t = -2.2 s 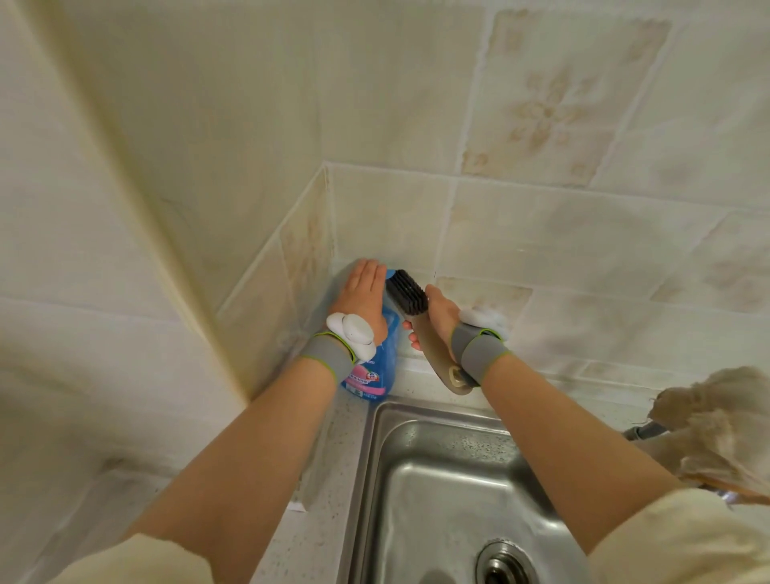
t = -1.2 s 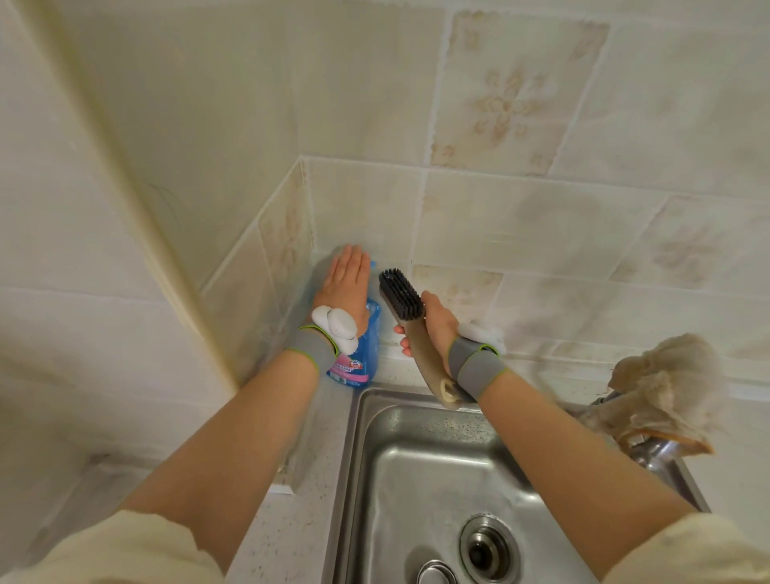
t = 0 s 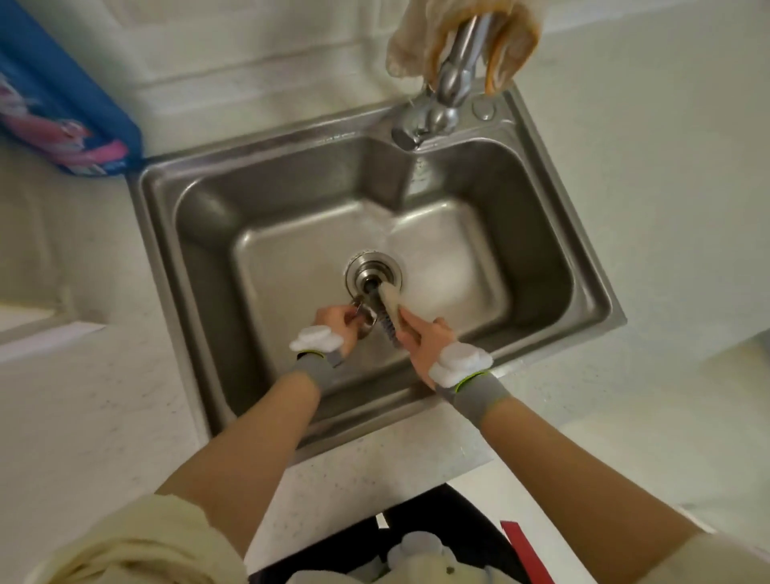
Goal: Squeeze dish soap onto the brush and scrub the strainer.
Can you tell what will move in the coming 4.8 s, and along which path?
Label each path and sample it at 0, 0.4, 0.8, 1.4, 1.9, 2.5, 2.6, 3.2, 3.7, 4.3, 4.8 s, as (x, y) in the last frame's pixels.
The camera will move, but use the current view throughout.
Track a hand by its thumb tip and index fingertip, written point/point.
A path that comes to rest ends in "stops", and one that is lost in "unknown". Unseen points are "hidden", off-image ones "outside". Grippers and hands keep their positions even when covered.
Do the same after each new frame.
beige scrub brush with dark bristles: (396, 320) (404, 298) (432, 279) (430, 293) (436, 284) (436, 277) (451, 264) (431, 284) (452, 278) (436, 291) (425, 272)
round metal sink strainer: (365, 317) (375, 302) (399, 291) (400, 296) (408, 295) (407, 286) (417, 291) (404, 296) (412, 290) (401, 297) (398, 291)
left hand: (359, 316)/(361, 319) (377, 300)/(376, 299) (388, 289)/(394, 285) (389, 288)/(392, 279) (398, 282)/(409, 283) (398, 282)/(405, 273) (406, 287)/(412, 278) (400, 289)/(408, 284) (399, 288)/(405, 277) (393, 288)/(395, 290) (391, 277)/(398, 288)
right hand: (398, 330)/(400, 304) (406, 311)/(401, 275) (430, 302)/(425, 266) (434, 312)/(426, 271) (437, 309)/(430, 269) (437, 292)/(432, 254) (446, 276)/(443, 244) (434, 303)/(429, 262) (447, 292)/(444, 257) (438, 312)/(431, 275) (427, 290)/(422, 253)

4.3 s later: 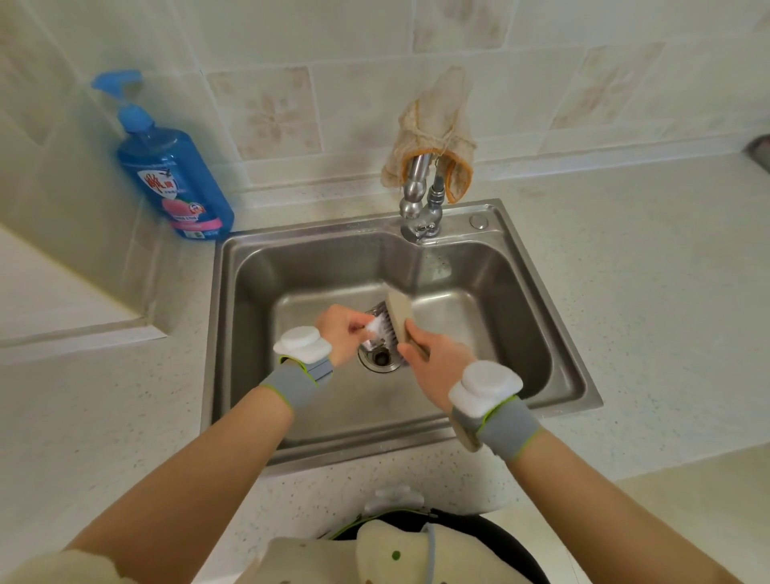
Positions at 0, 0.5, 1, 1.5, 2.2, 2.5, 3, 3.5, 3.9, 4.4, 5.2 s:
beige scrub brush with dark bristles: (405, 329) (399, 314) (401, 323) (405, 325) (388, 334) (393, 336) (387, 342) (379, 343) (403, 349) (385, 334) (378, 343)
round metal sink strainer: (377, 329) (375, 324) (379, 340) (377, 341) (366, 347) (369, 348) (363, 352) (359, 350) (370, 354) (358, 348) (356, 354)
left hand: (376, 327)/(378, 331) (376, 319)/(380, 328) (378, 340)/(382, 338) (371, 341)/(379, 333) (371, 345)/(381, 344) (377, 344)/(378, 348) (369, 346)/(370, 351) (359, 346)/(363, 341) (372, 355)/(368, 344) (351, 353)/(351, 324) (353, 360)/(362, 357)
right hand: (402, 342)/(406, 319) (396, 325)/(400, 301) (393, 331)/(399, 310) (395, 334)/(402, 313) (386, 344)/(390, 320) (388, 343)/(394, 322) (384, 352)/(389, 329) (378, 349)/(382, 328) (395, 350)/(403, 332) (376, 342)/(381, 319) (380, 352)/(382, 325)

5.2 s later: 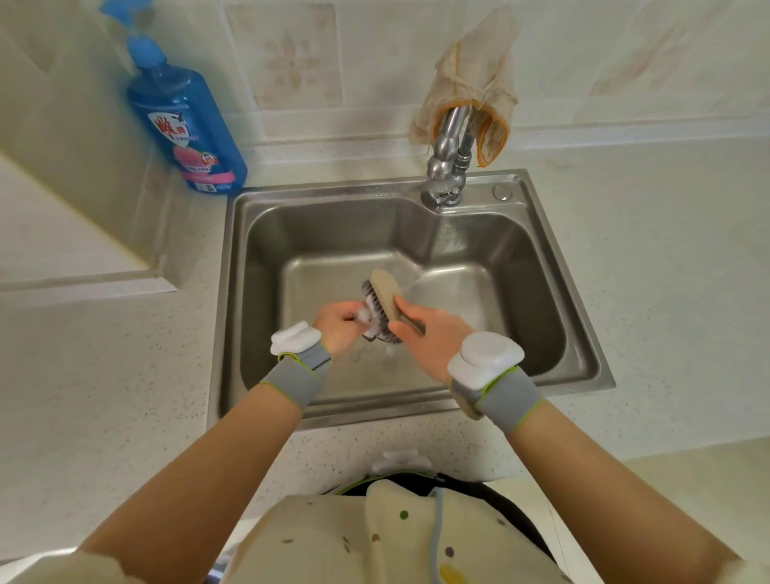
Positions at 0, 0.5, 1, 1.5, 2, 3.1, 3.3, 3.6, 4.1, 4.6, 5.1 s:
beige scrub brush with dark bristles: (393, 308) (388, 312) (395, 303) (400, 289) (409, 294) (401, 303) (404, 301) (399, 291) (412, 291) (405, 294) (400, 314)
round metal sink strainer: (369, 319) (363, 319) (364, 307) (375, 299) (373, 301) (368, 310) (362, 306) (364, 301) (374, 305) (374, 310) (368, 317)
left hand: (366, 325)/(375, 322) (361, 320)/(370, 324) (363, 309)/(372, 309) (372, 310)/(381, 298) (381, 297)/(378, 299) (363, 316)/(368, 315) (360, 311)/(357, 311) (357, 303)/(358, 298) (368, 303)/(375, 299) (370, 313)/(364, 323) (358, 313)/(366, 310)
right hand: (395, 317)/(398, 290) (388, 322)/(389, 294) (394, 316)/(397, 290) (397, 301)/(400, 274) (402, 299)/(407, 279) (394, 311)/(398, 288) (395, 308)/(400, 284) (390, 299)/(398, 273) (404, 299)/(412, 274) (400, 302)/(405, 277) (397, 320)/(401, 294)

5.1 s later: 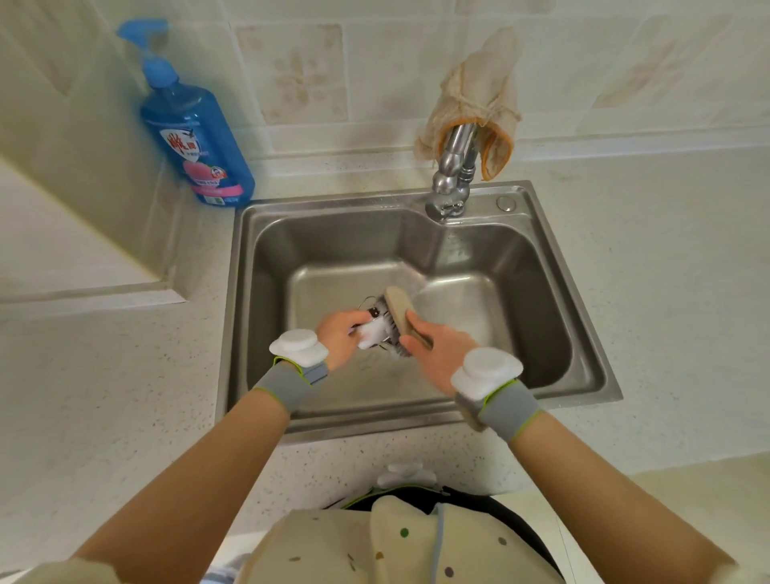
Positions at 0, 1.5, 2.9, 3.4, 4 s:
beige scrub brush with dark bristles: (407, 326) (415, 301) (401, 313) (409, 313) (400, 317)
round metal sink strainer: (374, 329) (379, 313) (376, 325) (378, 322) (369, 319)
left hand: (365, 325)/(372, 322) (370, 318)/(382, 309) (382, 329)/(382, 328) (373, 329)/(376, 330) (377, 321)/(374, 319)
right hand: (403, 333)/(407, 306) (409, 310)/(413, 285) (400, 324)/(402, 296) (406, 323)/(408, 296) (399, 326)/(399, 296)

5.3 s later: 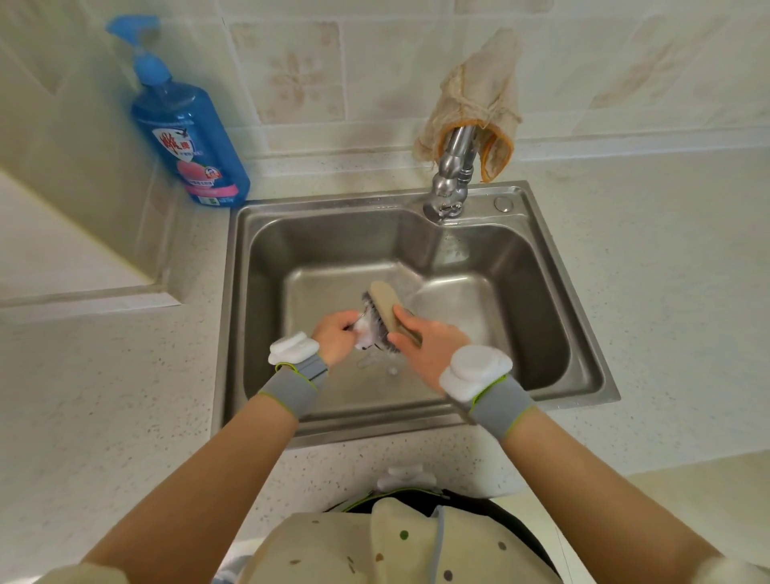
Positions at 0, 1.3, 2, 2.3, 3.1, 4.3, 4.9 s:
beige scrub brush with dark bristles: (392, 320) (396, 321) (419, 314) (411, 315) (413, 300) (418, 305) (428, 311)
round metal sink strainer: (366, 329) (366, 322) (381, 319) (379, 321) (378, 313) (380, 312) (381, 308)
left hand: (364, 327)/(370, 334) (359, 327)/(369, 321) (373, 316)/(378, 319) (372, 327)/(383, 329) (365, 319)/(377, 318) (374, 314)/(371, 316) (367, 328)/(379, 310)
right hand: (392, 328)/(394, 300) (397, 332)/(397, 302) (413, 321)/(417, 296) (408, 324)/(411, 296) (405, 309)/(410, 281) (412, 316)/(416, 289) (425, 319)/(430, 295)

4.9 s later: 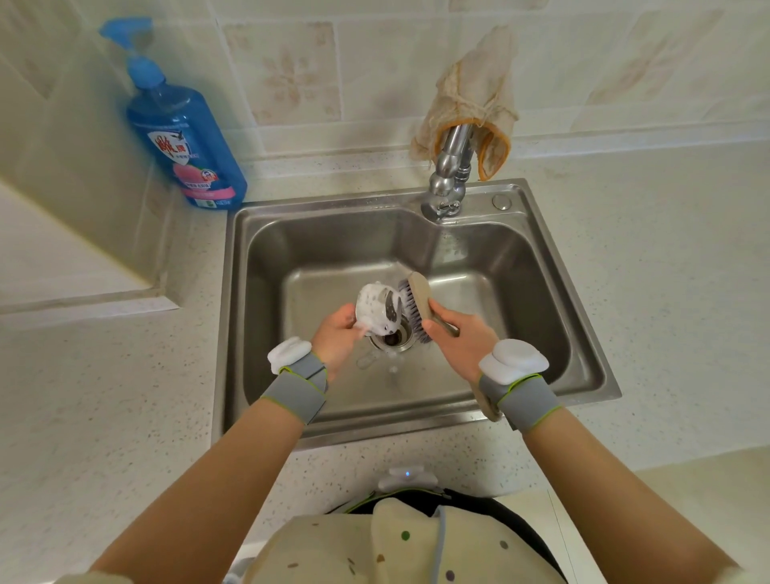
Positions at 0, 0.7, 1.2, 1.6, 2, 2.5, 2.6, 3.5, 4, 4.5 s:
beige scrub brush with dark bristles: (426, 312) (390, 312) (385, 318) (395, 310) (401, 318) (414, 316) (390, 315) (398, 293) (385, 309) (410, 298)
round metal sink strainer: (379, 309) (366, 316) (362, 316) (365, 320) (371, 320) (374, 319) (368, 322) (379, 318) (364, 319) (364, 312)
left hand: (365, 330)/(376, 312) (359, 327)/(374, 309) (363, 322)/(372, 314) (355, 317)/(370, 303) (357, 318)/(376, 309) (358, 317)/(378, 304) (367, 319)/(385, 309) (371, 312)/(394, 300) (366, 312)/(396, 312) (340, 306)/(353, 302)
right hand: (423, 320)/(427, 296) (388, 321)/(390, 290) (384, 334)/(385, 300) (399, 315)/(399, 292) (399, 323)/(400, 300) (408, 319)/(411, 298) (391, 323)/(392, 300) (397, 301)/(401, 280) (385, 319)/(386, 295) (407, 306)/(412, 285)

